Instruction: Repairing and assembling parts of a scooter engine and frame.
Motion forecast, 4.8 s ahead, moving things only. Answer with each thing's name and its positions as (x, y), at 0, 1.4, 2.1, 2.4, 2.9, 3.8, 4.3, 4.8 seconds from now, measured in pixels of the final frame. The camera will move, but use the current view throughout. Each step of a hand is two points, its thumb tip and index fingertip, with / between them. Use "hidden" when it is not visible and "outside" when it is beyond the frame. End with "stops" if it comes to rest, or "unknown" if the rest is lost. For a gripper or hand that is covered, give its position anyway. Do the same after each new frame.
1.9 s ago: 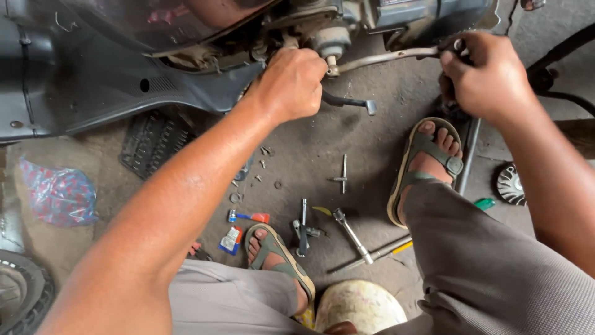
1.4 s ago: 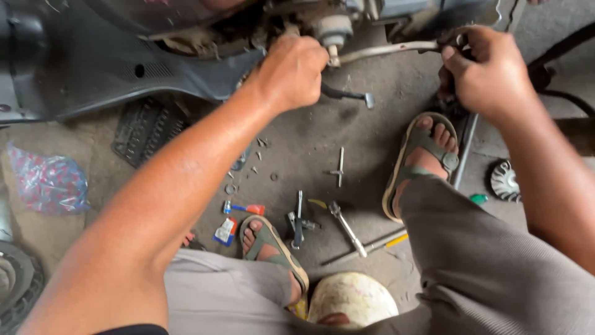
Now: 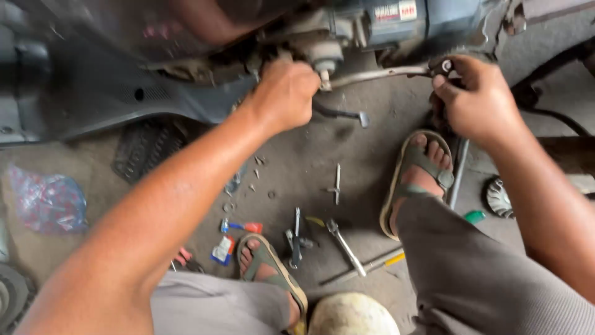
curved metal kick-start lever: (389, 72) (386, 45) (382, 50) (385, 39) (370, 51) (367, 55) (359, 62) (373, 53)
left hand: (305, 84)/(304, 81) (295, 70)/(297, 74) (297, 68)/(296, 72) (299, 65)/(299, 69) (297, 69)/(305, 62) (307, 82)/(293, 74) (307, 78)/(299, 72) (314, 75)/(300, 77)
right hand: (434, 71)/(434, 60) (432, 53)/(429, 46) (428, 58)/(435, 45) (433, 49)/(444, 36) (406, 61)/(418, 44) (408, 55)/(409, 47) (336, 72)/(349, 63) (399, 55)/(407, 32)

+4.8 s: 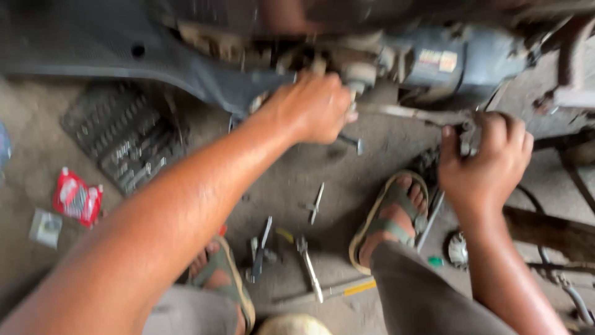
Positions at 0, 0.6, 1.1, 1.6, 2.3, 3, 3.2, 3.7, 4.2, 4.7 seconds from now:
curved metal kick-start lever: (414, 114) (414, 112) (407, 108) (411, 107) (408, 105) (409, 102) (410, 107) (407, 110) (401, 99) (405, 99)
left hand: (348, 112)/(333, 109) (347, 112)/(328, 111) (350, 115)/(335, 110) (343, 123)/(331, 104) (324, 99)/(333, 97) (322, 98)/(328, 101) (326, 99)/(332, 100) (326, 105)/(327, 103) (320, 99)/(321, 98) (320, 94)/(318, 95)
right hand: (438, 124)/(452, 108) (449, 119)/(447, 124) (444, 123)/(444, 126) (447, 117)/(445, 120) (447, 114)/(448, 121) (447, 108)/(447, 116) (444, 111)/(443, 114) (438, 117)/(438, 124) (431, 111)/(436, 120) (433, 109)/(437, 121)

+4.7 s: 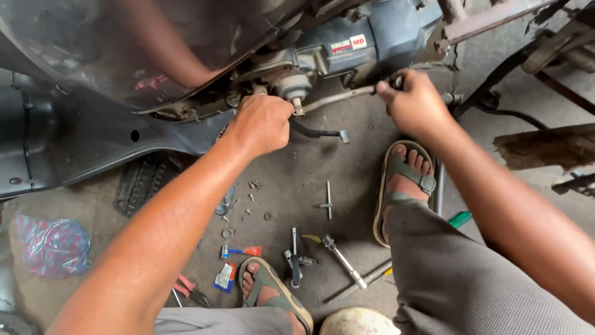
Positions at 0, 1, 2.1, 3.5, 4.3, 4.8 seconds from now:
curved metal kick-start lever: (351, 93) (354, 100) (354, 97) (351, 101) (357, 101) (350, 106)
left hand: (282, 119)/(280, 121) (286, 122)/(286, 123) (285, 124)/(283, 124) (284, 132)/(279, 128) (293, 109)/(307, 117) (291, 110)/(306, 129)
right hand: (378, 90)/(389, 98) (382, 94)/(392, 103) (380, 105)/(389, 102) (383, 116)/(395, 105) (399, 98)/(395, 96) (387, 99)/(391, 99)

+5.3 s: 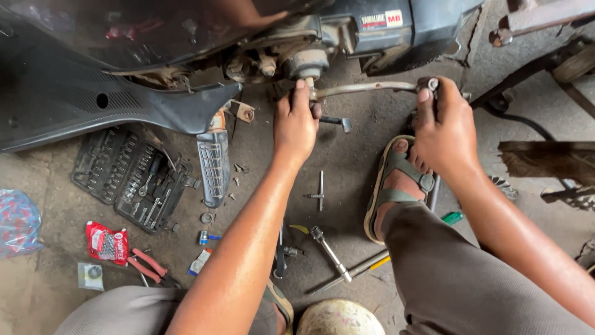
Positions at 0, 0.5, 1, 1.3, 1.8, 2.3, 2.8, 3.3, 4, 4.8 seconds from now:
left hand: (303, 84)/(320, 103) (304, 91)/(321, 106) (302, 83)/(319, 103) (304, 84)/(321, 100) (298, 82)/(317, 101) (300, 82)/(320, 107) (305, 82)/(323, 105) (306, 87)/(324, 105) (303, 86)/(320, 108) (310, 67)/(320, 99)
right hand: (422, 91)/(427, 87) (422, 88)/(425, 82) (423, 92)/(429, 81) (417, 90)/(423, 82) (413, 84)/(423, 84) (415, 89)/(423, 82) (413, 84)/(420, 85) (414, 90)/(422, 91) (408, 84)/(415, 88) (421, 72)/(427, 67)

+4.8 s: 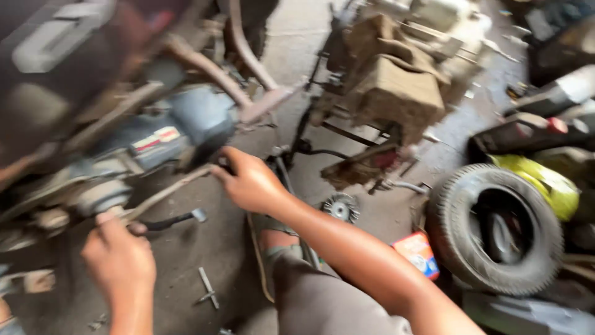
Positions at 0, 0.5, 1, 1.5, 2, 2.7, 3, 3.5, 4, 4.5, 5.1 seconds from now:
curved metal kick-start lever: (177, 186) (180, 185) (190, 192) (182, 187) (185, 190) (187, 194) (186, 193) (184, 192) (182, 193) (188, 201) (184, 201)
left hand: (107, 210)/(140, 226) (103, 208)/(137, 224) (115, 227)/(148, 233) (110, 228)/(147, 233) (113, 227)/(148, 235) (114, 228)/(145, 227) (111, 230)/(141, 227) (110, 238)/(135, 228) (125, 250)/(126, 234) (99, 226)/(131, 229) (96, 226)/(120, 225)
right hand: (210, 168)/(217, 160) (227, 185)/(229, 169) (228, 191)/(232, 186) (225, 187)/(239, 195) (231, 191)/(247, 203) (230, 190)/(238, 200) (229, 193)/(241, 205) (212, 180)/(217, 179) (210, 175)/(213, 174) (217, 182)/(223, 177) (213, 182)/(219, 177)

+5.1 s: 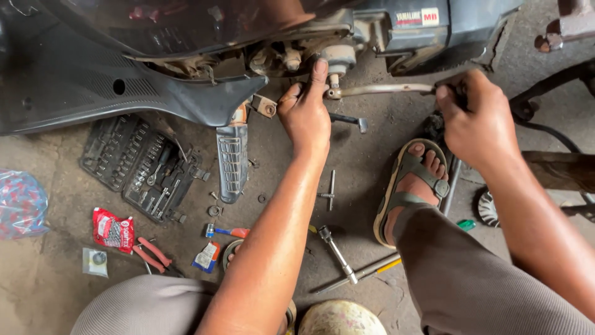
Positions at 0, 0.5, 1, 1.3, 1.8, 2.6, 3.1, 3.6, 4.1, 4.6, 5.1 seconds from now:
curved metal kick-start lever: (398, 88) (398, 84) (397, 81) (399, 76) (402, 74) (402, 77) (393, 138) (270, 171) (261, 171) stops
small sliding T-handle socket wrench: (331, 193) (331, 193) (331, 193) (331, 193) (331, 193) (331, 193) (331, 193) (331, 193) (331, 193) (360, 176) (376, 178)
left hand: (320, 66)/(327, 78) (320, 65)/(321, 86) (319, 66)/(327, 77) (320, 61)/(327, 85) (317, 62)/(327, 76) (315, 65)/(325, 91) (337, 111)/(345, 134) (279, 185)/(273, 192) (311, 196)/(300, 186) (360, 179)/(356, 175) (276, 180)/(273, 178)
right hand: (439, 86)/(445, 83) (442, 81)/(447, 86) (434, 76)/(438, 80) (436, 78)/(437, 83) (438, 76)/(440, 79) (434, 81)/(437, 87) (427, 121)/(433, 125) (384, 169)/(384, 162) (381, 170)/(381, 165) (369, 190)/(365, 166) (384, 170)/(380, 170)

